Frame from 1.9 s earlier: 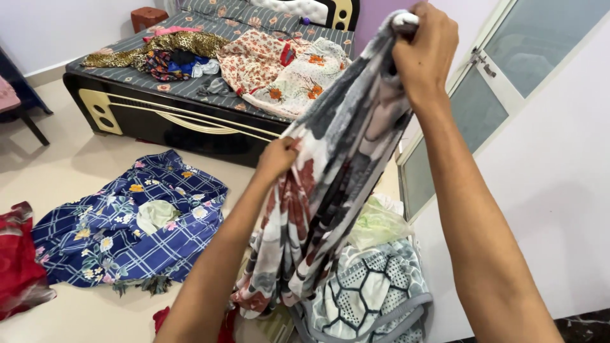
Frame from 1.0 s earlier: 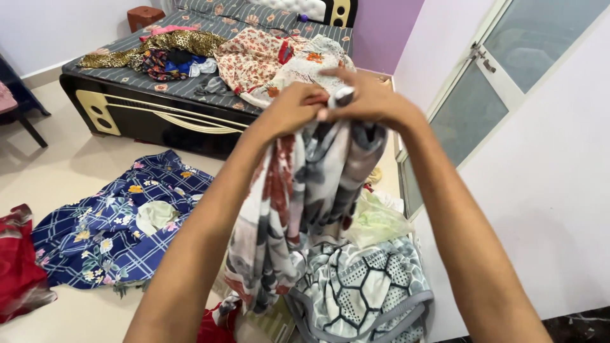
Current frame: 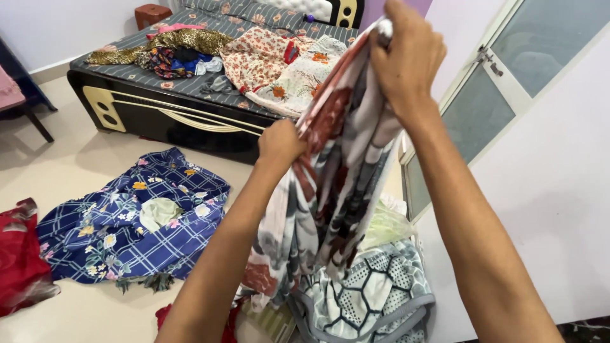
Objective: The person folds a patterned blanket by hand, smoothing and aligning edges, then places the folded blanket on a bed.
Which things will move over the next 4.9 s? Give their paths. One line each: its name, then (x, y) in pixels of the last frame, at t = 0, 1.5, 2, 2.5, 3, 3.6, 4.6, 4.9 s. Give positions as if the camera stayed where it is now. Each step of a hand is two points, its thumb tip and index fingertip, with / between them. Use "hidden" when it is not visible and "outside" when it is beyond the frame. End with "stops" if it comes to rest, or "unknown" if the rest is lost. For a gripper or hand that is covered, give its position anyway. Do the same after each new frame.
grey, white and rust patterned fleece blanket: (322, 176) (317, 200) (322, 204) (338, 177) (325, 150) (339, 194) (299, 237) (298, 219)
left hand: (306, 144)/(292, 137) (304, 98)/(305, 114) (334, 124)/(338, 105) (291, 167)/(282, 159) (255, 39)/(266, 49) (305, 165)/(306, 158) (338, 119)/(346, 116) (316, 93)/(328, 84)
right hand: (377, 33)/(386, 9) (370, 118)/(369, 84) (358, 89)/(360, 77) (419, 55)/(420, 42) (456, 58)/(461, 39) (386, 64)/(381, 46) (334, 107)/(337, 95) (321, 146)/(324, 147)

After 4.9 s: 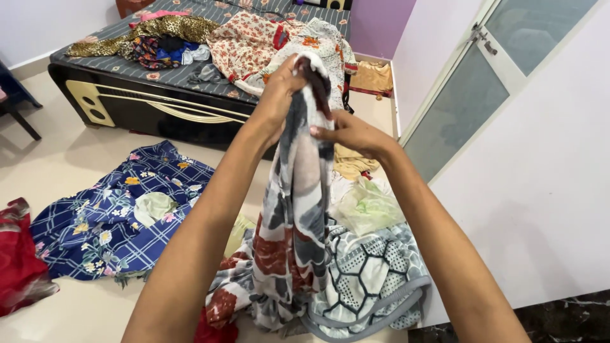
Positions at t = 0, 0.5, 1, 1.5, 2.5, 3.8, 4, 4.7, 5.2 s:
grey, white and rust patterned fleece blanket: (291, 210) (283, 193) (288, 215) (288, 209) (283, 223) (277, 211) (281, 212) (271, 189) (276, 213)
left hand: (304, 79)/(316, 68) (250, 14)/(264, 18) (290, 87)/(285, 88) (304, 99)/(303, 95) (305, 153)/(300, 150) (306, 122)/(302, 93) (311, 114)/(307, 107) (239, 25)/(237, 50) (292, 94)/(283, 80)
right hand: (312, 134)/(316, 135) (306, 184)/(304, 179) (327, 150)/(315, 141) (317, 136)/(321, 139) (311, 131)/(315, 123) (306, 102)/(301, 92) (302, 101)/(305, 91) (302, 173)/(303, 175) (310, 102)/(307, 107)

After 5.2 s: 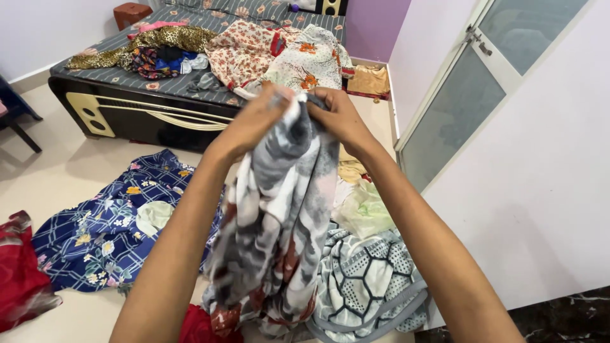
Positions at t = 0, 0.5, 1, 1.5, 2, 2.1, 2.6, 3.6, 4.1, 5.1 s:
grey, white and rust patterned fleece blanket: (276, 219) (280, 208) (265, 194) (285, 209) (284, 207) (282, 202) (253, 169) (269, 198) (245, 177) (276, 208)
left hand: (288, 102)/(279, 88) (289, 78)/(284, 95) (247, 38)/(244, 69) (313, 115)/(291, 87) (295, 85)/(295, 83) (287, 69)/(290, 70) (192, 8)/(194, 12) (270, 60)/(274, 74) (183, 28)/(190, 43) (289, 92)/(295, 99)
right hand: (306, 108)/(304, 113) (297, 133)/(290, 134) (305, 160)/(302, 165) (293, 80)/(293, 84) (307, 86)/(303, 90) (305, 98)/(299, 107) (302, 125)/(295, 117) (296, 89)/(287, 93) (296, 124)/(287, 122) (286, 71)/(290, 74)

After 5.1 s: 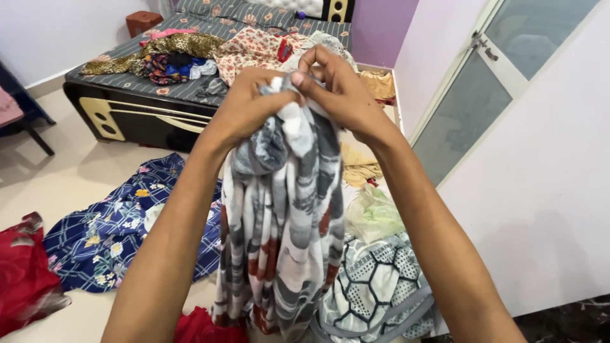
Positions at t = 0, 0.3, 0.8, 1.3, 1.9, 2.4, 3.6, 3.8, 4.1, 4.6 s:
grey, white and rust patterned fleece blanket: (281, 210) (274, 188) (243, 176) (276, 144) (300, 207) (276, 192) (290, 207) (289, 204) (274, 199) (246, 182)
left hand: (296, 98)/(301, 105) (262, 52)/(265, 60) (180, 33)/(189, 42) (167, 7)/(172, 15) (298, 91)/(300, 103) (227, 43)/(233, 55) (296, 95)/(299, 94) (270, 74)/(281, 76) (245, 55)/(253, 59) (180, 35)/(194, 38)
right hand: (293, 77)/(297, 80) (302, 124)/(291, 124) (313, 102)/(310, 109) outside (319, 90)/(316, 93) (312, 166)/(302, 162) (295, 84)/(300, 79) (296, 98)/(306, 103) (299, 129)/(310, 136) (305, 137)/(298, 133)

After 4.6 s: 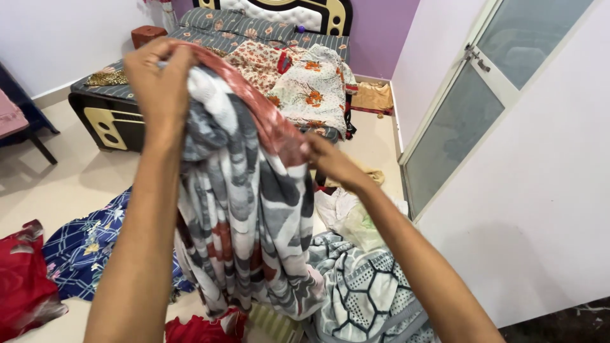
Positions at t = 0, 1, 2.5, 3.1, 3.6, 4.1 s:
grey, white and rust patterned fleece blanket: (246, 191) (257, 202) (279, 213) (283, 201) (253, 190) (277, 200)
left hand: (186, 51)/(198, 53) (196, 53)/(203, 48) (295, 104)/(296, 98) (252, 79)/(265, 86) (204, 54)/(219, 66) (233, 91)/(244, 99)
right hand: (304, 147)/(298, 143) (330, 201)/(329, 185) (302, 97)/(303, 104) (322, 118)/(325, 128) (312, 175)/(304, 167) (326, 79)/(327, 83)

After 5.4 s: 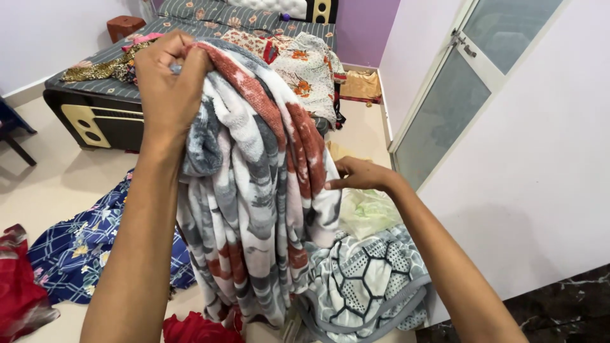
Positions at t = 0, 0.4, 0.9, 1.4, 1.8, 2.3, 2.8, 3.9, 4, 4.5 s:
grey, white and rust patterned fleece blanket: (253, 186) (248, 178) (255, 181) (272, 187) (292, 186) (317, 190) (308, 188) (272, 194) (271, 195) (264, 190)
left hand: (198, 50)/(205, 63) (174, 53)/(185, 65) (179, 62)/(189, 74) (236, 72)/(246, 81) (280, 60)/(288, 75) (271, 32)/(290, 49) (261, 46)/(297, 80) (194, 12)/(227, 67) (192, 13)/(228, 65) outside/(183, 42)
right hand: (328, 186)/(330, 183) (348, 148)/(341, 145) (375, 161)/(383, 157) (401, 122)/(395, 109) (282, 96)/(290, 70) (316, 171)/(320, 158) (300, 149)/(299, 140) (266, 127)/(266, 115) (268, 140)/(265, 121) (289, 153)/(291, 139)

